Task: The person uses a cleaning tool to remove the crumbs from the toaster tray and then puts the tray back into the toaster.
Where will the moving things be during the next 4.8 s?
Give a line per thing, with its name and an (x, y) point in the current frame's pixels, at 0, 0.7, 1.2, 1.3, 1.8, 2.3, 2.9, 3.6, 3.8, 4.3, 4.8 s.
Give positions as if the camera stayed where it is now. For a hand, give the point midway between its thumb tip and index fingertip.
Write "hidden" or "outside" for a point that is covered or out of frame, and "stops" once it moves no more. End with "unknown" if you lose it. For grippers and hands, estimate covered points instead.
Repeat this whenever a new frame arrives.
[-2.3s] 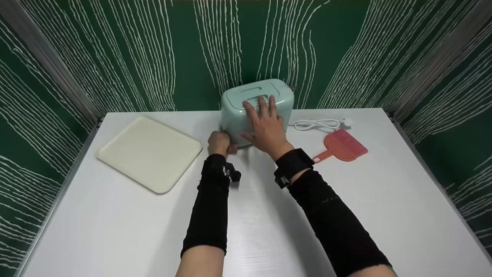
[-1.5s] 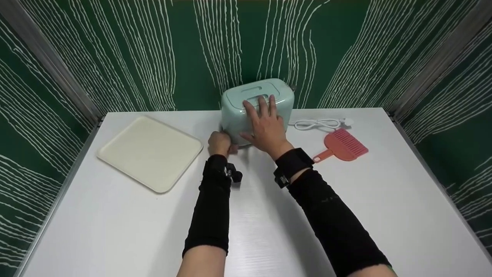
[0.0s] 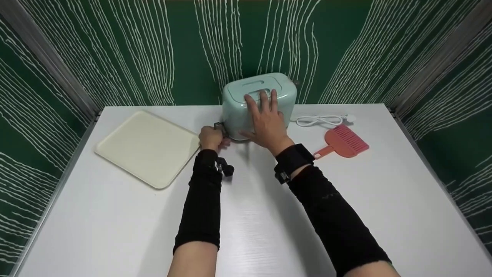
left hand: (230, 129) (232, 130) (223, 132) (223, 132) (225, 131) (225, 131) (221, 131) (219, 132) (219, 133) (219, 132) (214, 132)

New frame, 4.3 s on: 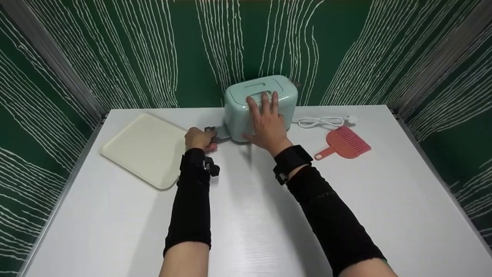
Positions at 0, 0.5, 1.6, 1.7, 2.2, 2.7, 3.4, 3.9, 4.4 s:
grey metal crumb tray: (219, 133) (217, 134) (217, 133) (218, 134) (217, 134) (217, 134) (214, 135) (212, 137) (210, 138)
left hand: (221, 133) (217, 134) (215, 135) (215, 135) (214, 136) (215, 136) (208, 137) (207, 139) (205, 140)

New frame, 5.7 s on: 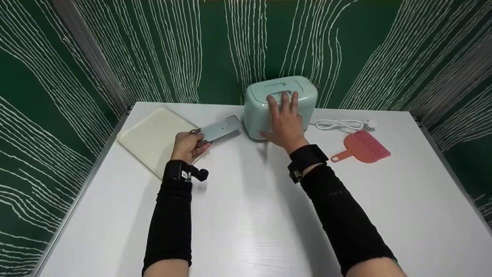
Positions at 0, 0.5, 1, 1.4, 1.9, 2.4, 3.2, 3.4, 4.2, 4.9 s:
grey metal crumb tray: (218, 129) (214, 125) (205, 124) (197, 126) (190, 128) (186, 131) (186, 134) stops
orange hand brush with pink bristles: (364, 148) (364, 148) (364, 148) (364, 148) (364, 148) (364, 148) (364, 148) (367, 143) (369, 146) (374, 149)
left hand: (213, 134) (210, 132) (200, 131) (193, 133) (186, 136) (183, 139) (183, 143) stops
right hand: (274, 113) (275, 114) (275, 112) (278, 111) (291, 111) (325, 132) (354, 155) (358, 156) (370, 158) (385, 156)

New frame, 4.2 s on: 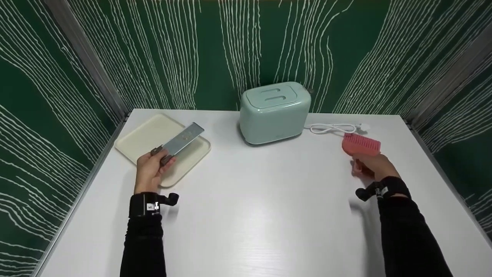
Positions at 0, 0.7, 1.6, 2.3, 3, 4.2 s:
grey metal crumb tray: (181, 140) (180, 140) (171, 142) (167, 145) (166, 147) (154, 157)
orange hand brush with pink bristles: (361, 148) (366, 151) (367, 130) (336, 107) (268, 106) (170, 139)
left hand: (176, 150) (177, 150) (167, 152) (161, 153) stops
right hand: (363, 160) (377, 158) (377, 142) (353, 122) (291, 120) (202, 149)

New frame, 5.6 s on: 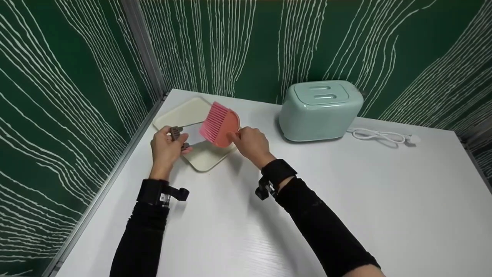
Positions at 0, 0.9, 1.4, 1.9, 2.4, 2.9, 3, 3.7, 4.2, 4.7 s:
grey metal crumb tray: (191, 135) (194, 130) (195, 130) (193, 129) (193, 123) (199, 121) stops
orange hand brush with pink bristles: (222, 126) (232, 126) (234, 125) (237, 121) (217, 143) (210, 152) (210, 152) (218, 146) (223, 144) (227, 143)
right hand: (244, 138) (252, 137) (255, 137) (258, 134) (247, 150) (240, 158) (240, 158) (246, 154) (250, 152) (253, 150)

